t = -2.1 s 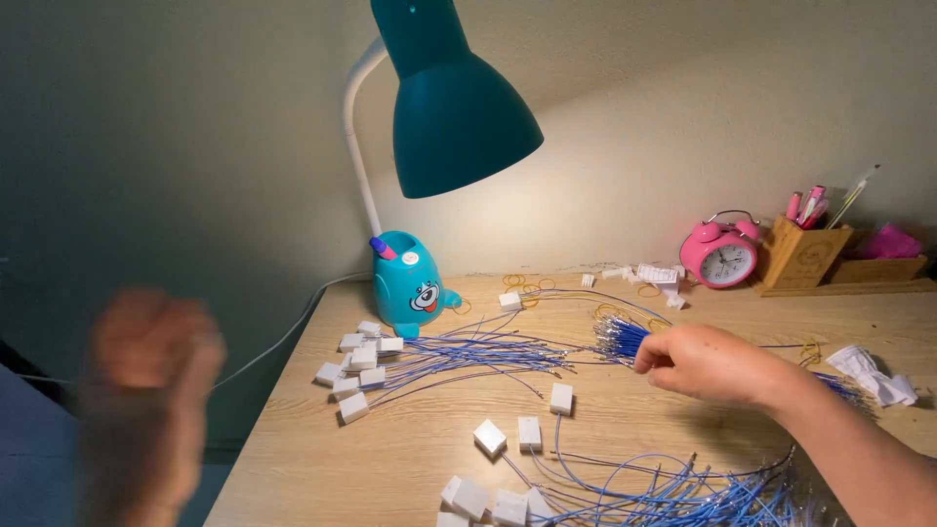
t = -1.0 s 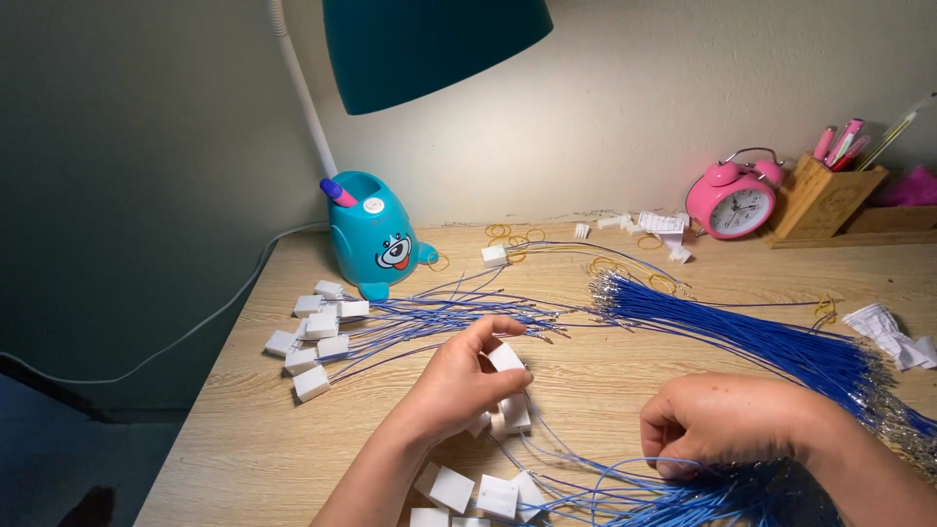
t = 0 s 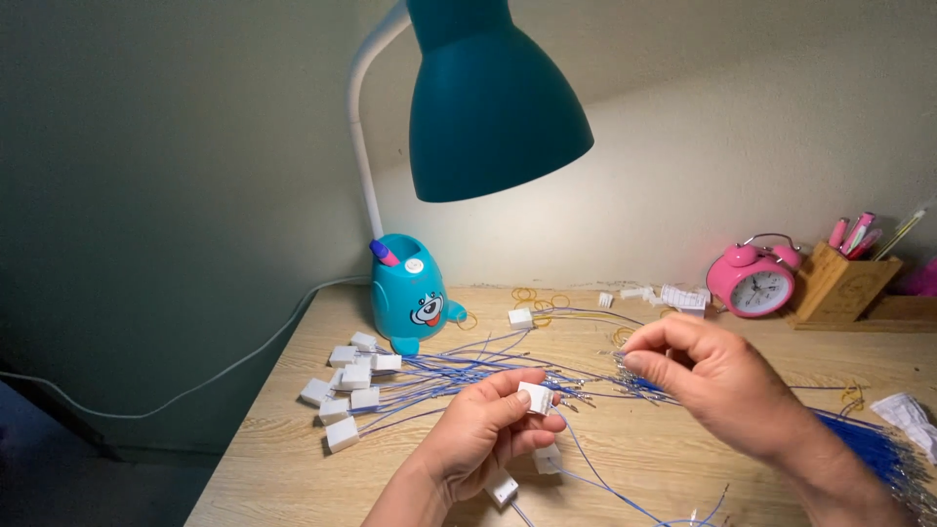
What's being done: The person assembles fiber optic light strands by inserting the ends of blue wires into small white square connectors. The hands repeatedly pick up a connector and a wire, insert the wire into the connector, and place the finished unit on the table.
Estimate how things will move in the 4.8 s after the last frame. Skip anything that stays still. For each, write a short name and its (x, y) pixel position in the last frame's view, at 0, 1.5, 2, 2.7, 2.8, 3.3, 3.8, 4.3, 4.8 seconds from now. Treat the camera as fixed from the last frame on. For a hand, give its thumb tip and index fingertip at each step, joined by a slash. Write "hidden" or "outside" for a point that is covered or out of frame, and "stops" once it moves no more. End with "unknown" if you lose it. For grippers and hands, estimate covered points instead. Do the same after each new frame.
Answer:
white square connector with light blue wire: (534, 398) (553, 390) (535, 392) (547, 401) (549, 402) (551, 402) (555, 405) (550, 404) (546, 384)
white square connector with light blue wire: (548, 460) (548, 460) (548, 460) (548, 460) (548, 460) (548, 460) (548, 460) (548, 460) (554, 438)
dark blue wire with metal tips: (630, 356) (576, 397) (581, 394) (582, 401) (583, 404) (580, 400) (581, 402) (574, 404) (615, 401)
left hand: (534, 394)/(545, 379) (545, 393)/(541, 385) (533, 396)/(539, 367) (547, 414)/(549, 379) (549, 417)/(551, 382) (553, 418)/(553, 383) (561, 420)/(559, 386) (554, 422)/(556, 385) (546, 397)/(550, 363)
right hand: (628, 361)/(626, 362) (580, 391)/(579, 405) (590, 400)/(591, 408) (591, 409)/(595, 416) (589, 409)/(593, 416) (584, 404)/(586, 409) (590, 409)/(591, 415) (578, 410)/(576, 416) (614, 480)/(620, 483)

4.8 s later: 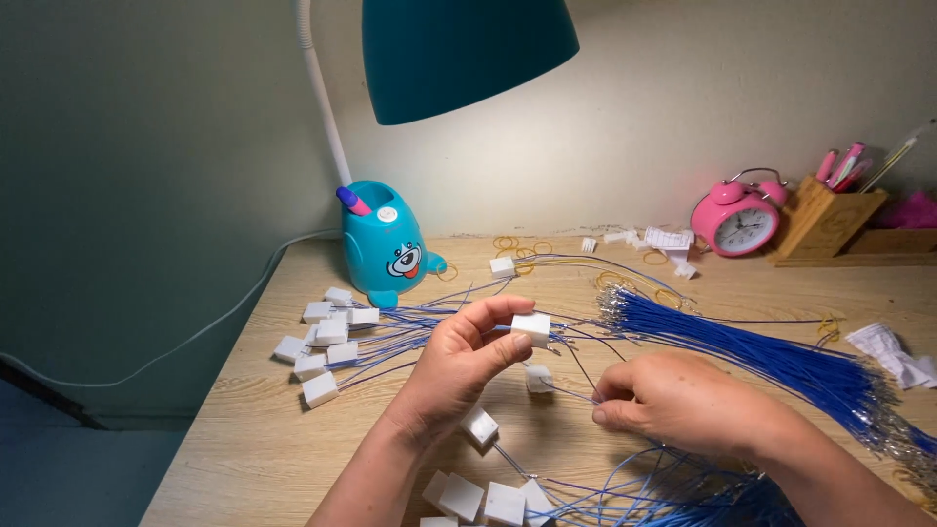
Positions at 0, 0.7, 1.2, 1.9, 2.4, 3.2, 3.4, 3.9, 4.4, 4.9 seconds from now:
white square connector with light blue wire: (530, 328) (497, 284) (693, 295) (564, 307) (499, 297) (464, 288) (446, 288) (445, 291) (449, 320) hidden
white square connector with light blue wire: (539, 379) (600, 428) (615, 486) (611, 398) (609, 392) (577, 372) (584, 383) (567, 372) (569, 371) hidden
dark blue wire with metal tips: (600, 341) (576, 354) (807, 343) (667, 330) (595, 328) (564, 323) (547, 324) (549, 320) (591, 345) (671, 381)
left hand: (530, 340)/(533, 307) (503, 300)/(502, 256) (708, 318)/(704, 251) (579, 309)/(581, 302) (515, 295)/(519, 288) (468, 286)/(474, 276) (450, 280)/(453, 274) (447, 289)/(451, 283) (455, 315)/(459, 313) (649, 429)/(648, 403)
right hand: (599, 418)/(604, 421) (661, 450)/(680, 474) (682, 429)/(662, 425) (669, 399)/(668, 421) (717, 447)/(660, 433) (688, 432)/(692, 443) (687, 414)/(690, 426) (678, 433)/(678, 422) (678, 416)/(675, 404) (673, 430)/(670, 424)

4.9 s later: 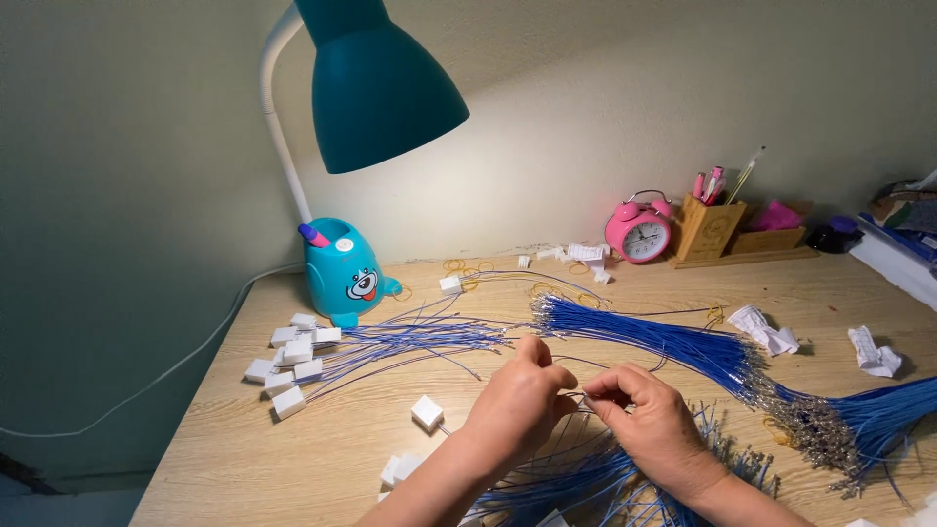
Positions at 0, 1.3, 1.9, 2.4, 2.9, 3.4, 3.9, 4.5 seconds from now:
white square connector with light blue wire: hidden (424, 273) (299, 245) (297, 347) hidden hidden hidden hidden
white square connector with light blue wire: hidden (510, 379) (510, 379) (510, 379) (510, 379) (494, 396) (497, 347) (442, 370)
dark blue wire with metal tips: (586, 362) (509, 288) (435, 253) (429, 331) hidden hidden hidden hidden
left hand: (571, 403)/(570, 381) (432, 278)/(434, 253) (296, 251)/(298, 221) (302, 346)/(305, 332) (358, 327)/(355, 313) (449, 380)/(471, 326) (510, 354)/(515, 334) (447, 372)/(451, 351)
right hand: (589, 400)/(586, 396) (601, 429)/(598, 408) (507, 265)/(495, 271) (486, 323)/(484, 327) (522, 374)/(518, 379) (526, 377)/(526, 389) (564, 349)/(556, 361) (673, 401)/(666, 408)

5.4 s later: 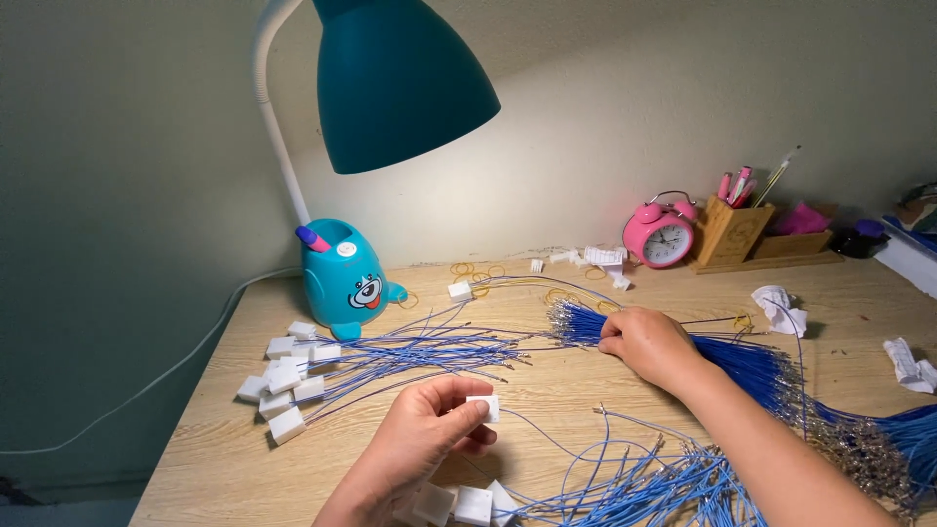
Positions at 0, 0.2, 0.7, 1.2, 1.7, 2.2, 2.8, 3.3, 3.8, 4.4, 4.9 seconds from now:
white square connector with light blue wire: (482, 408) (483, 403) (515, 341) (483, 446) stops
dark blue wire with metal tips: hidden hidden hidden hidden hidden (562, 346) (554, 337) (613, 307) (672, 164) (645, 362) (669, 245)
left hand: (488, 405)/(495, 393) (479, 401)/(498, 396) (516, 358)/(514, 362) (478, 441)/(480, 438) (367, 361)/(366, 329) (396, 377)/(363, 345) (377, 391)/(361, 359) (358, 368)/(358, 363) (352, 363)/(353, 344) (495, 323)/(509, 307) (479, 336)/(506, 329)
right hand: (602, 345)/(606, 344) (606, 340)/(616, 346) (626, 338)/(639, 338) (632, 328)/(624, 326) (501, 322)/(505, 328) (519, 285)/(524, 289) (562, 354)/(577, 354) (670, 297)/(665, 296) (757, 240)/(735, 247) (706, 361)/(694, 389) (696, 274)/(679, 275)

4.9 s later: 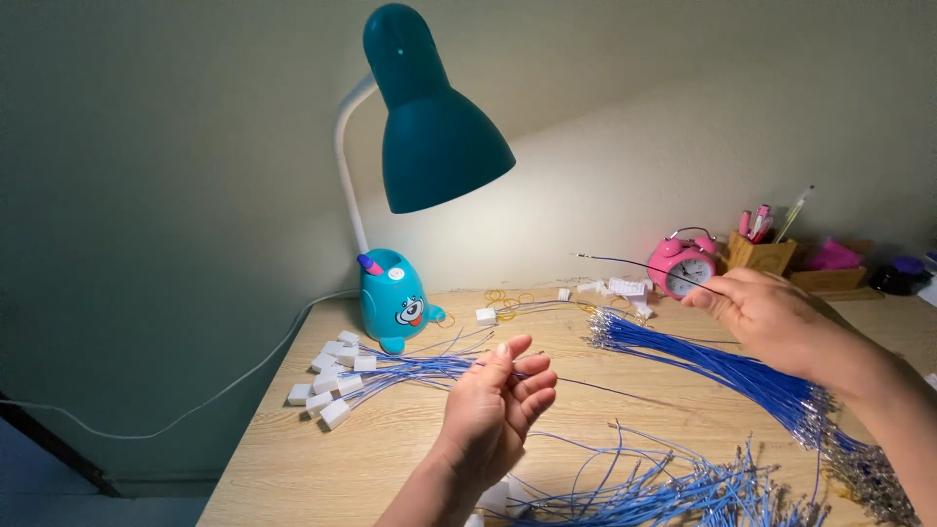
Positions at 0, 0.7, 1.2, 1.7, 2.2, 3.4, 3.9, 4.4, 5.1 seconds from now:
white square connector with light blue wire: (507, 442) (507, 442) (507, 442) (520, 443) (496, 358) (517, 369) (510, 370) (509, 367) (519, 374)
dark blue wire with metal tips: (674, 275) (634, 407) (664, 278) (626, 297) (550, 348) (545, 364) (548, 363) (545, 358) (539, 368)
dark blue wire with metal tips: (615, 392) (628, 376) (640, 361) stops
left hand: (502, 347)/(526, 344) (576, 332)/(599, 328) (500, 429)/(481, 398) (527, 455)/(512, 436) (510, 380)/(497, 346) (516, 367)/(520, 360) (507, 373)/(513, 348) (509, 378)/(513, 347) (510, 371)/(519, 353)
right hand: (697, 301)/(687, 303) (589, 347)/(556, 331) (677, 301)/(663, 294) (639, 323)/(621, 296) (555, 356)/(544, 351) (551, 369)/(561, 373) (553, 366)/(559, 372) (552, 360)/(558, 366) (541, 372)/(548, 377)

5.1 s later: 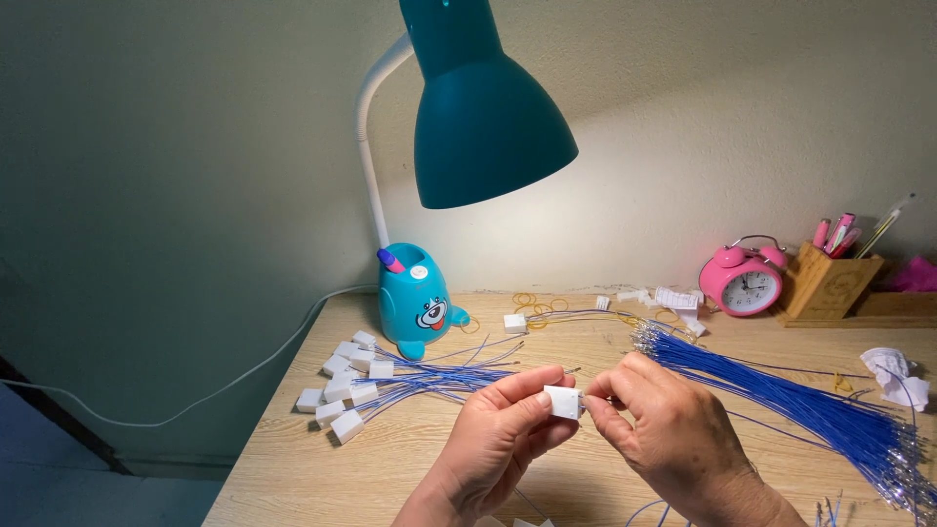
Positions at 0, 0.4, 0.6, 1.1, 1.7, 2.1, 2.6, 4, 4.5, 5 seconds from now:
white square connector with light blue wire: (562, 401) (563, 398) (562, 401) (564, 399) (368, 348) (357, 373) (371, 382) hidden hidden hidden
white square connector with light blue wire: (497, 467) (497, 467) (497, 467) (497, 467) (497, 467) (497, 467) hidden (456, 366) (574, 444) (535, 411)
dark blue wire with metal tips: (587, 397) (586, 394) (586, 397) (585, 396) (508, 362) (483, 389) hidden hidden hidden hidden
left hand: (552, 396)/(561, 374) (553, 395)/(562, 374) (554, 395)/(563, 375) (555, 393)/(564, 371) (357, 344)/(370, 321) (341, 369)/(349, 353) (519, 437)/(527, 421) (470, 408)/(472, 363) (591, 487)/(592, 430) (559, 458)/(563, 389)
right hand: (589, 401)/(597, 407) (588, 398)/(592, 405) (587, 401)/(593, 406) (586, 404)/(586, 402) (584, 371)/(582, 392) (564, 423)/(553, 411) (609, 436)/(592, 391) outside (648, 521)/outside (749, 456)/(727, 448)

